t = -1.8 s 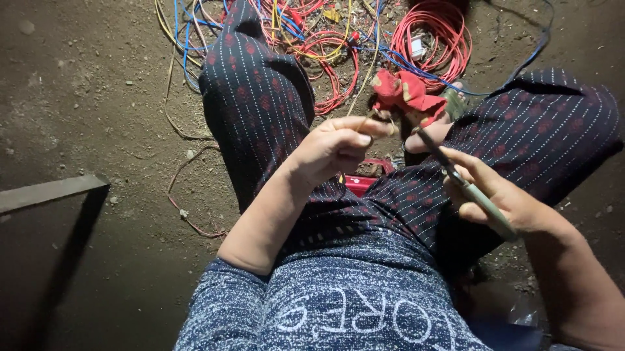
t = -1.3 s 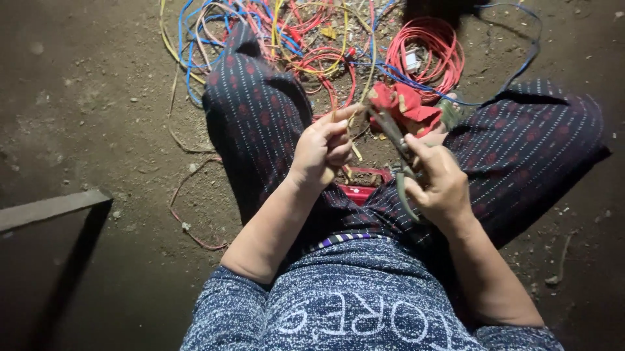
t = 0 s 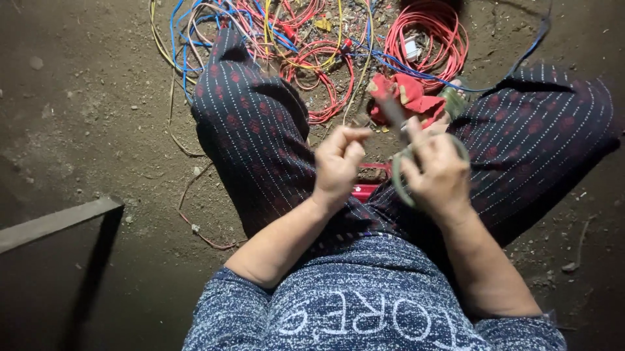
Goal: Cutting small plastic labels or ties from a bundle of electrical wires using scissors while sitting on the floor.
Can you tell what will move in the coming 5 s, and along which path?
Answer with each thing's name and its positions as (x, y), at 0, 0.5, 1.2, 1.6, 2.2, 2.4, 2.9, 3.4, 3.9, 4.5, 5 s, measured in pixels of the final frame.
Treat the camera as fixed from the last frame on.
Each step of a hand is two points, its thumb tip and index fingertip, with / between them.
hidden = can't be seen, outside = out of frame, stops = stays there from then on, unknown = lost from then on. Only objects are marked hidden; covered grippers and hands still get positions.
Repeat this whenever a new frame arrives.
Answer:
large scissors with grey-green handles: (406, 135) (384, 151) (392, 137) (383, 148) (379, 147) (378, 147) (387, 139) (392, 145) (434, 138) (412, 121) (399, 139)
long pale yellow wire: (350, 119) (344, 109) (348, 125) (340, 110) (348, 108) (346, 109) (354, 112) (356, 107) (380, 142) (379, 141) (375, 139)
left hand: (359, 136)/(364, 129) (340, 125)/(344, 111) (358, 137)/(365, 132) (336, 123)/(337, 109) (337, 123)/(340, 106) (338, 126)/(340, 108) (353, 134)/(356, 120) (348, 127)/(348, 115) (382, 149)/(381, 144) (378, 151)/(382, 147) (373, 143)/(379, 140)
right hand: (397, 157)/(404, 123) (383, 174)/(385, 139) (385, 160)/(390, 126) (380, 173)/(383, 136) (380, 169)/(378, 134) (380, 168)/(378, 133) (384, 160)/(387, 126) (387, 166)/(393, 131) (396, 162)/(419, 128) (386, 144)/(402, 112) (380, 145)/(398, 118)

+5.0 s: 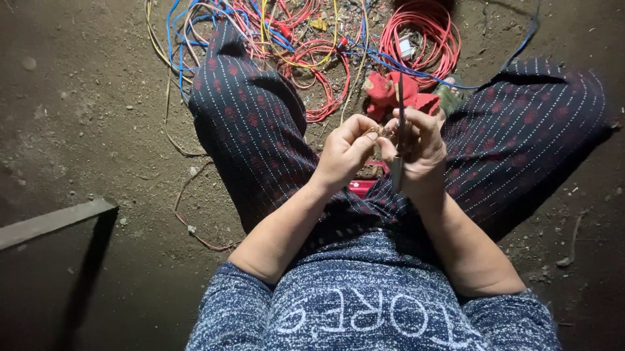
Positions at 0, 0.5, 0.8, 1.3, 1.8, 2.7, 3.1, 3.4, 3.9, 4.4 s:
large scissors with grey-green handles: (400, 132) (421, 140) (424, 140) (405, 151) (395, 158) (415, 133) (430, 132) (426, 127) (449, 111) (382, 138)
long pale yellow wire: (376, 132) (374, 130) (369, 122) (352, 117) (357, 119) (356, 118) (367, 121) (380, 133) (390, 134) (347, 98)
left hand: (373, 137)/(380, 133) (368, 140)/(369, 124) (364, 132)/(368, 121) (351, 123)/(339, 121) (355, 127)/(338, 121) (353, 125)/(340, 121) (367, 132)/(359, 127) (380, 143)/(374, 138) (383, 141)/(385, 136) (345, 111)/(346, 101)
right hand: (381, 138)/(399, 110) (381, 150)/(399, 122) (388, 146)/(407, 115) (387, 168)/(390, 132) (378, 176)/(378, 149) (397, 148)/(392, 132) (389, 142)/(423, 108) (393, 136)/(417, 107) (411, 122)/(430, 98) (378, 165)/(386, 123)

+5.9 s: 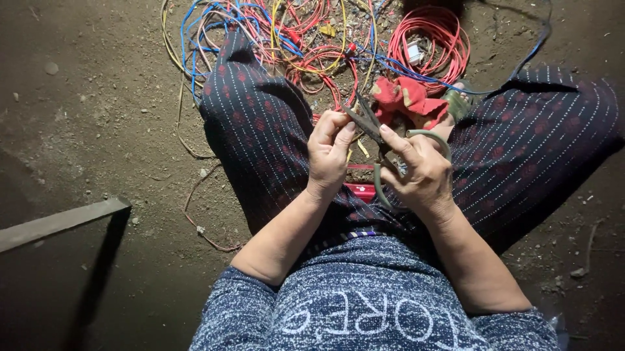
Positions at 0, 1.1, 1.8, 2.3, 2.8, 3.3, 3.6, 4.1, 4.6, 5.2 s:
large scissors with grey-green handles: (384, 143) (404, 137) (381, 141) (380, 141) (392, 144) (380, 137) (379, 140) (380, 138) (380, 138) (390, 140)
long pale yellow wire: (352, 111) (359, 111) (346, 112) (348, 113) (358, 110) (343, 105) (340, 104) (344, 108) (347, 108) (351, 105)
left hand: (354, 125)/(357, 126) (356, 130)/(362, 120) (346, 120)/(349, 110) (353, 125)/(360, 121) (354, 126)/(361, 113) (338, 116)/(341, 101) (334, 114)/(337, 99) (342, 121)/(344, 107) (348, 122)/(352, 110) (343, 120)/(347, 100)
right hand: (375, 163)/(380, 127) (388, 158)/(401, 114) (380, 164)/(375, 130) (375, 165)/(376, 131) (385, 163)/(386, 126) (384, 165)/(377, 129) (385, 165)/(376, 132) (385, 163)/(376, 129) (381, 162)/(377, 129) (371, 184)/(389, 122)

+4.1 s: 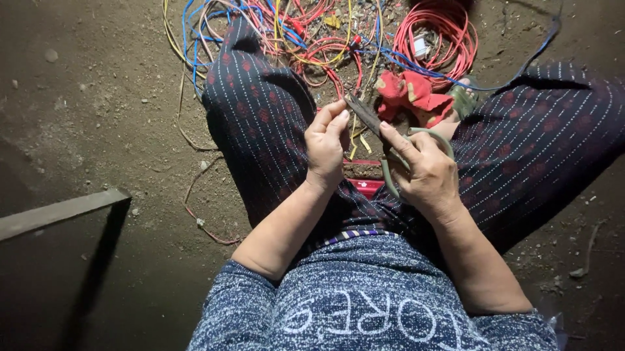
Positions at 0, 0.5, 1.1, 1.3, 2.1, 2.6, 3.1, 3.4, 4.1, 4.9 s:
large scissors with grey-green handles: (385, 135) (385, 134) (395, 137) (388, 135) (386, 135) (404, 129) (386, 136) (385, 138) (386, 137) (437, 109)
long pale yellow wire: (349, 102) (352, 103) (356, 100) (352, 99) (353, 105) (363, 99) (348, 104) (350, 105) (355, 110) (372, 130)
left hand: (347, 116)/(348, 102) (353, 117)/(357, 105) (348, 115)/(352, 94) (345, 113)/(349, 96) (354, 119)/(359, 108) (353, 120)/(357, 104) (346, 118)/(347, 104) (347, 120)/(350, 108) (356, 124)/(361, 119) (399, 159)/(407, 145)
right hand: (389, 159)/(382, 125) (385, 158)/(383, 124) (374, 181)/(395, 118) (374, 177)/(383, 124) (387, 163)/(385, 124) (395, 151)/(406, 114) (391, 165)/(383, 128) (385, 163)/(384, 127) (384, 162)/(384, 124) (420, 133)/(436, 93)

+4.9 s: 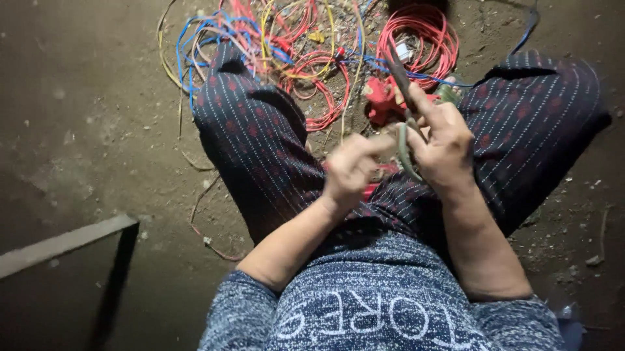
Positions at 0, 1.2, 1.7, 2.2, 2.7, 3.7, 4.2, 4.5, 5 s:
large scissors with grey-green handles: (410, 105) (371, 137) (371, 136) (398, 121) (427, 111) (397, 139) (440, 123) (400, 159) (392, 160)
long pale yellow wire: (350, 132) (334, 110) (335, 111) (374, 134) (381, 141) (378, 139) (372, 142) (356, 140) (351, 140)
left hand: (377, 157)/(385, 142) (331, 124)/(333, 111) (335, 126)/(338, 113) (360, 143)/(369, 130) (372, 147)/(378, 139) (372, 140)/(375, 134) (365, 144)/(366, 141) (355, 146)/(357, 142) (351, 146)/(353, 142)
right hand: (398, 130)/(406, 91) (374, 160)/(368, 124) (370, 161)/(370, 124) (388, 136)/(396, 103) (401, 139)/(417, 99) (380, 150)/(393, 123) (409, 142)/(428, 110) (387, 175)/(391, 143) (385, 181)/(382, 146)

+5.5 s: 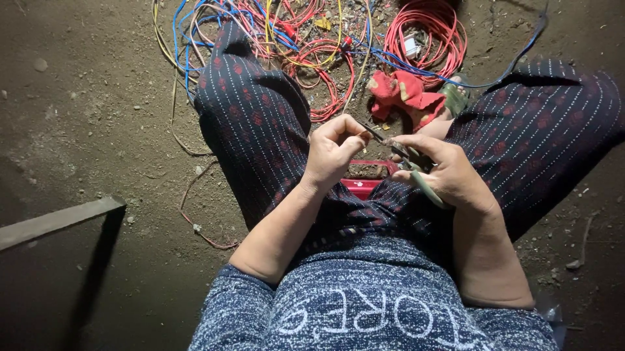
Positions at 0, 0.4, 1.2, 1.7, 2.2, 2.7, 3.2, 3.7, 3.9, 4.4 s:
large scissors with grey-green handles: (401, 156) (402, 157) (437, 127) (439, 101) (453, 95) (426, 112) (440, 103) (448, 95) (412, 110) (420, 116)
long pale yellow wire: (364, 133) (365, 129) (367, 120) (378, 129) (388, 130) (386, 125) (387, 128) (376, 120) (377, 122) (371, 99)
left hand: (365, 141)/(368, 137) (365, 137)/(367, 133) (362, 126)/(367, 125) (369, 132)/(373, 129) (381, 140)/(386, 135) (378, 135)/(381, 134) (377, 137)/(381, 132) (371, 132)/(371, 123) (374, 132)/(370, 124) (365, 120)/(368, 108)
right hand: (390, 181)/(392, 144) (394, 174)/(393, 146) (407, 147)/(417, 127) (392, 123)/(421, 98) (411, 120)/(436, 85) (402, 124)/(426, 90) (408, 120)/(431, 90) (414, 114)/(448, 79) (388, 128)/(414, 94) (391, 143)/(434, 93)

